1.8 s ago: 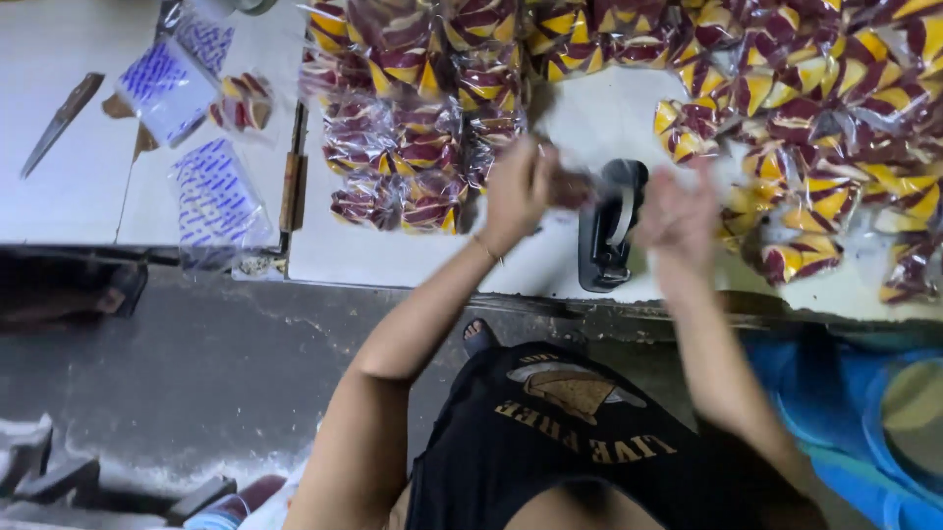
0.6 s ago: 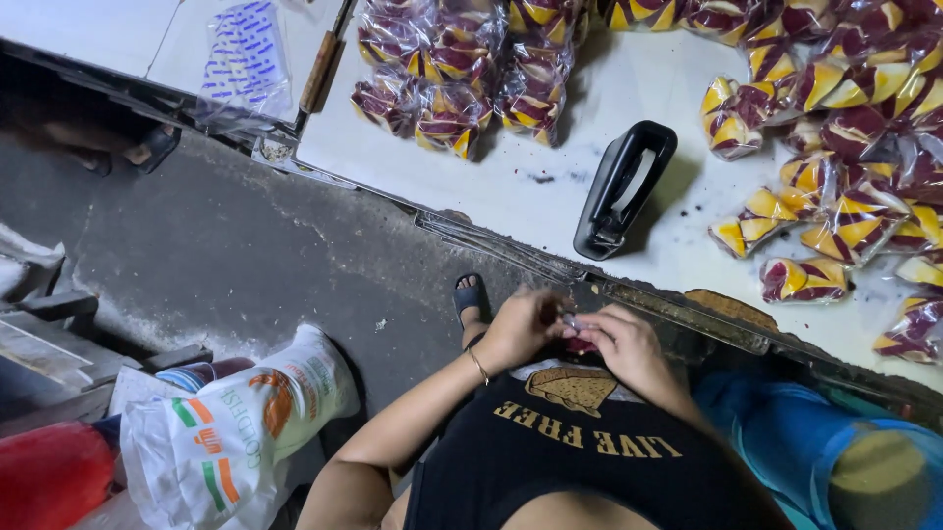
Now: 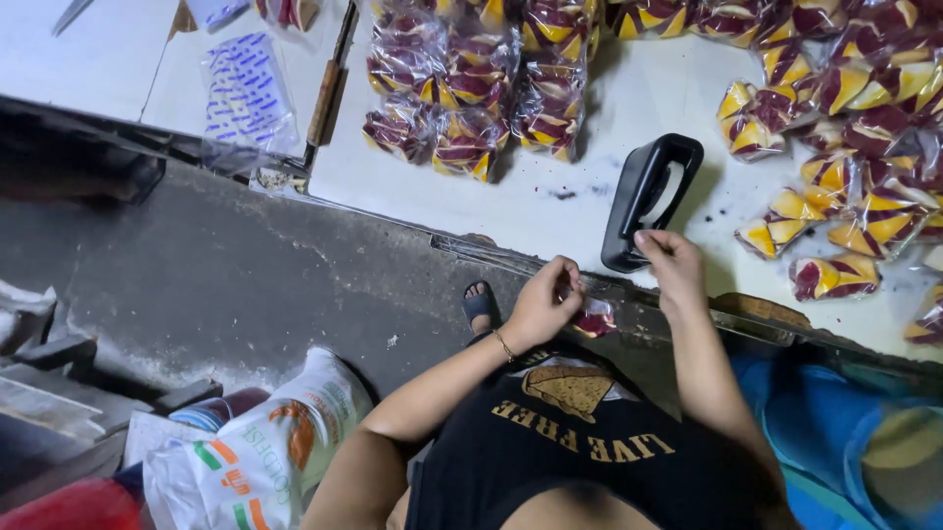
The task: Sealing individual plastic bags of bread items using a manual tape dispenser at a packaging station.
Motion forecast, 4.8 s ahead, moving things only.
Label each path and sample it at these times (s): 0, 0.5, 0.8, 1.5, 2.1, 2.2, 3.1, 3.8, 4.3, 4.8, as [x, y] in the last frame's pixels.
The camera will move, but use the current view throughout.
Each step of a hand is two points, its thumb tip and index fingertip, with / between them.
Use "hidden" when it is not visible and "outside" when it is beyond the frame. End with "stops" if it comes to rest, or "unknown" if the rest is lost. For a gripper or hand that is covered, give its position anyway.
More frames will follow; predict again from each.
bag of purple and yellow bread: [592, 317] [545, 285] [526, 258] hidden hidden hidden hidden hidden hidden hidden
bag of purple and yellow bread: [548, 130] [548, 130] [548, 130] [569, 186] [620, 322] [624, 339] [615, 332] [586, 291] [673, 259] [745, 180]
bag of purple and yellow bread: hidden hidden hidden [543, 125] [543, 125] [543, 125] [543, 125] [543, 125] [547, 129] [570, 212]
left hand: [580, 293]/[575, 281] [541, 255]/[539, 237] [515, 227]/[518, 212] [549, 182]/[546, 177] [661, 320]/[657, 315] [667, 340]/[670, 332] [619, 319]/[613, 309] [571, 259]/[579, 239] [530, 113]/[502, 77] [570, 164]/[577, 157]
right hand: [636, 234]/[643, 233] [554, 276]/[560, 274] [502, 263]/[529, 237] [604, 233]/[674, 175] [663, 310]/[659, 302] [673, 316]/[675, 304] [623, 305]/[638, 304] [588, 273]/[593, 262] [673, 261]/[703, 255] [552, 210]/[577, 182]

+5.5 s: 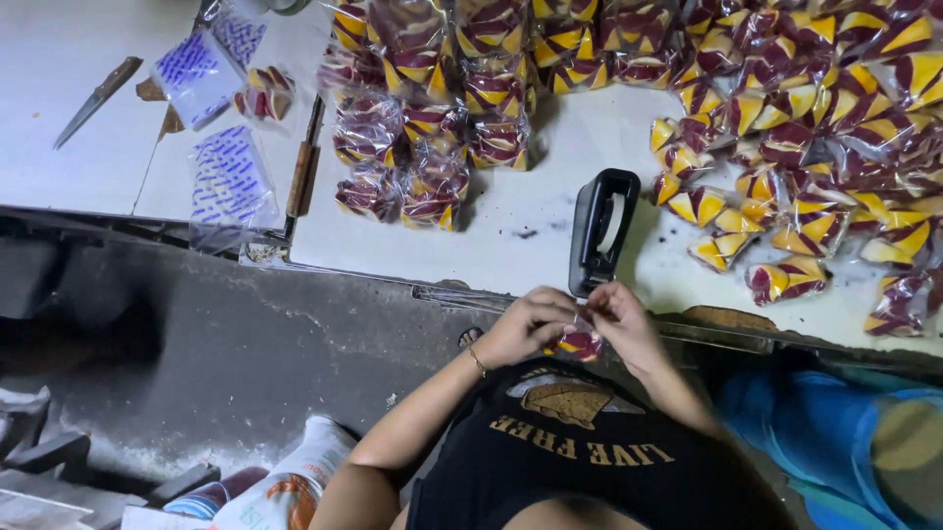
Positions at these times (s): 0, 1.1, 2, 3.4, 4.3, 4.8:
bag of purple and yellow bread: [576, 339] [582, 349] [501, 314] hidden hidden hidden
bag of purple and yellow bread: [433, 196] [433, 196] [433, 196] [581, 355] [600, 372] [564, 342]
left hand: [576, 329]/[581, 324] [565, 328]/[561, 325] [477, 259]/[461, 228] [596, 341]/[594, 332] [591, 353]/[576, 356] [548, 319]/[533, 325]
right hand: [590, 314]/[591, 298] [587, 273]/[598, 271] [491, 322]/[502, 289] [601, 319]/[595, 314] [594, 344]/[617, 355] [599, 302]/[610, 300]

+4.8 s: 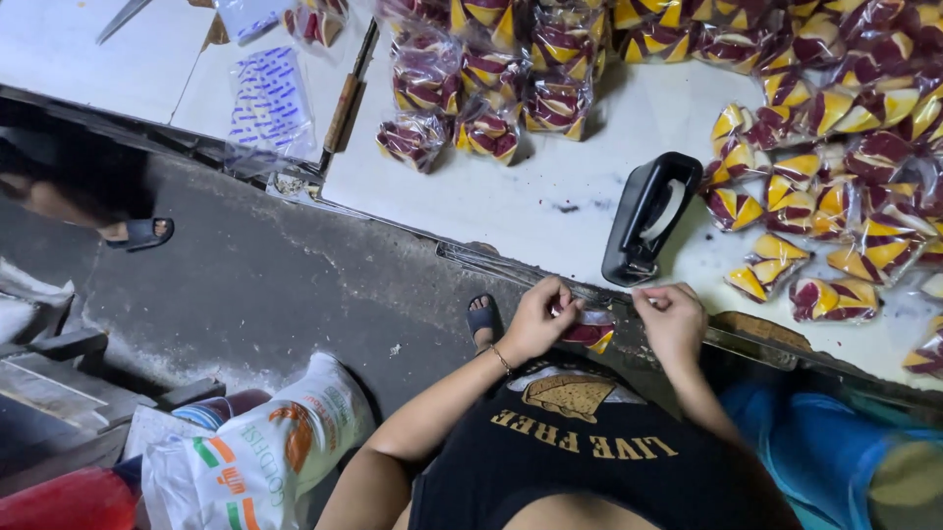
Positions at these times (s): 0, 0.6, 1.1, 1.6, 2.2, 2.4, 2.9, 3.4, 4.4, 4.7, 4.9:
bag of purple and yellow bread: [589, 328] [536, 274] [722, 238] hidden hidden hidden hidden hidden hidden hidden hidden
bag of purple and yellow bread: [413, 141] [413, 141] [435, 168] [576, 306] [636, 368] [625, 368] [615, 367] [587, 310] [521, 286] [761, 204] hidden
bag of purple and yellow bread: [413, 3] [413, 3] [413, 3] [413, 3] [413, 3] [413, 3] [413, 3] [413, 3] [415, 2] [466, 46] [569, 251]
left hand: [580, 304]/[563, 307] [519, 237]/[520, 228] [406, 159]/[414, 153] [602, 259]/[603, 273] [645, 364]/[653, 365] [624, 354]/[633, 346] [616, 345]/[609, 350] [579, 288]/[568, 282] outside [432, 15]/[432, 21] [569, 207]/[561, 215]
right hand: [634, 295]/[645, 294] [515, 272]/[529, 251] [735, 250]/[762, 247] [582, 304]/[585, 293] [639, 352]/[649, 318] [633, 355]/[641, 331] [615, 346]/[611, 354] [623, 284]/[635, 280] [528, 281]/[531, 270] [768, 248]/[744, 225] [551, 269]/[573, 240]

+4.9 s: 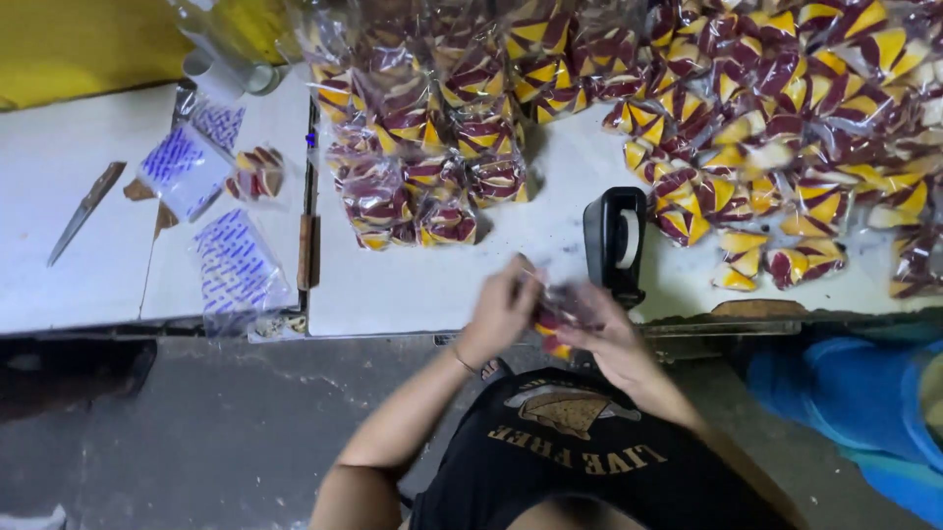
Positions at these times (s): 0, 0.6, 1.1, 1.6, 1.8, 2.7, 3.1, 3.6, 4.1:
bag of purple and yellow bread: [561, 317] [633, 393] [651, 418] [642, 386] [618, 365] [509, 316] [539, 315] hidden hidden
bag of purple and yellow bread: [374, 193] [374, 193] [374, 193] [374, 193] [374, 193] [374, 193] [377, 196] [560, 314] [633, 358]
left hand: [545, 278]/[541, 286] [638, 380]/[634, 375] [647, 396]/[627, 380] [614, 368]/[612, 353] [594, 351]/[591, 335] [491, 294]/[488, 280] [351, 191]/[347, 185] [534, 271]/[536, 271] [632, 354]/[628, 339]
right hand: [551, 338]/[560, 304] [643, 347]/[627, 340] [648, 396]/[637, 391] [631, 330]/[644, 305] [611, 282]/[614, 279] [497, 317]/[498, 306] [551, 317]/[556, 293] [546, 302]/[558, 293] [635, 348]/[629, 335]

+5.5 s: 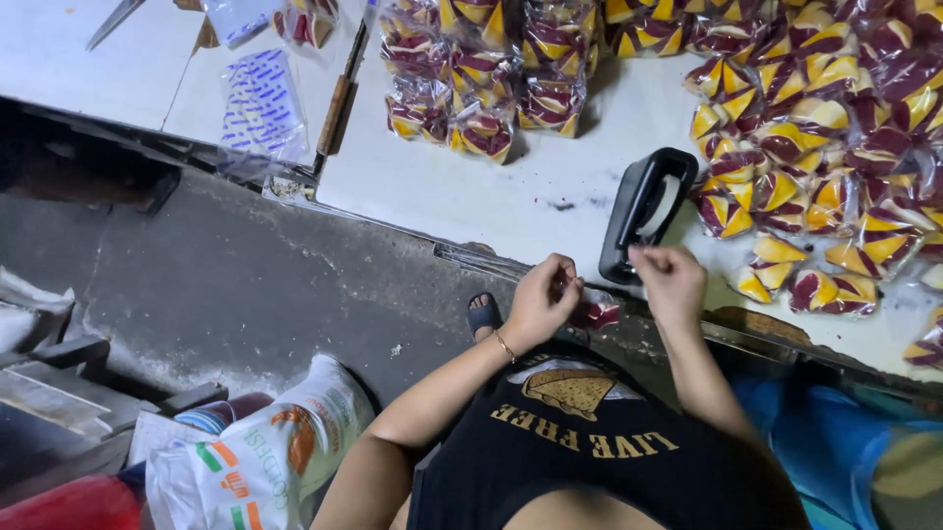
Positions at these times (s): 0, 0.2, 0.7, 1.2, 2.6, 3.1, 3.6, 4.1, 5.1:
bag of purple and yellow bread: [592, 311] [576, 295] [531, 266] hidden hidden hidden hidden hidden hidden
bag of purple and yellow bread: [480, 132] [480, 132] [480, 132] [511, 176] [626, 362] [616, 336] [593, 294] [768, 109] hidden
bag of purple and yellow bread: [413, 50] [413, 50] [413, 50] [413, 50] [413, 50] [413, 50] [413, 50] [410, 35] [565, 296]
left hand: [580, 286]/[573, 278] [566, 266]/[561, 258] [527, 233]/[529, 217] [502, 158]/[499, 151] [617, 346]/[611, 345] [600, 308]/[591, 292] [587, 268]/[588, 262] outside [574, 284]/[574, 280]
right hand: [624, 258]/[639, 256] [630, 291]/[641, 291] [505, 271]/[526, 246] [540, 217]/[589, 172] [628, 343]/[629, 346] [629, 248]/[638, 246] [602, 277]/[617, 262] [768, 188]/[807, 170] [601, 279]/[593, 258]

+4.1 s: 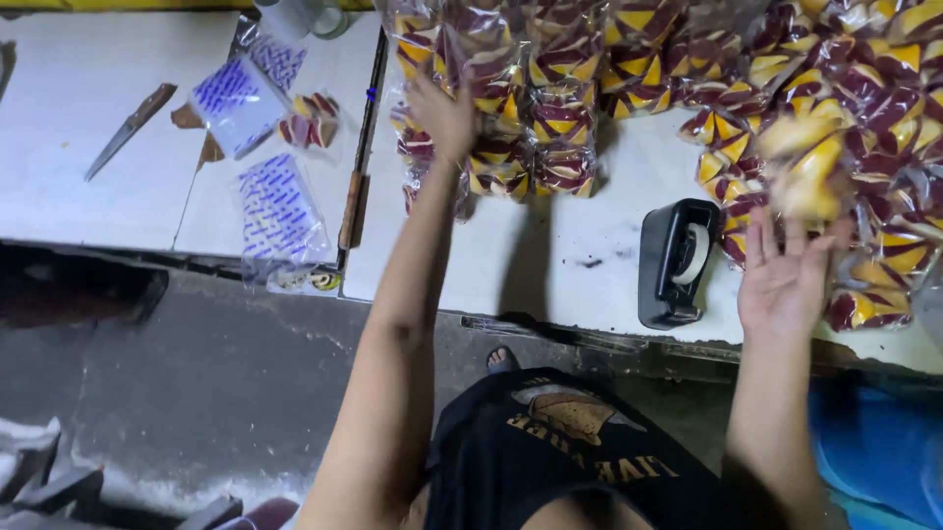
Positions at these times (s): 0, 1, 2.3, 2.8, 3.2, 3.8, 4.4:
bag of purple and yellow bread: [427, 130] [625, 357] [672, 385] [678, 351] [729, 267] hidden hidden
bag of purple and yellow bread: [498, 150] [498, 150] [498, 150] [498, 150] [499, 157] [563, 304] [637, 365]
left hand: [472, 63]/[426, 56] [644, 349]/[640, 343] [661, 361]/[651, 348] [679, 356]/[682, 352] [498, 193]/[485, 140] [563, 260]/[554, 235] [653, 365]/[662, 364]
right hand: [832, 239]/[847, 211] [662, 337]/[648, 316] [674, 326]/[682, 320] [675, 324]/[697, 289] [754, 281]/[771, 258] [575, 287]/[580, 274] [652, 336]/[661, 308]

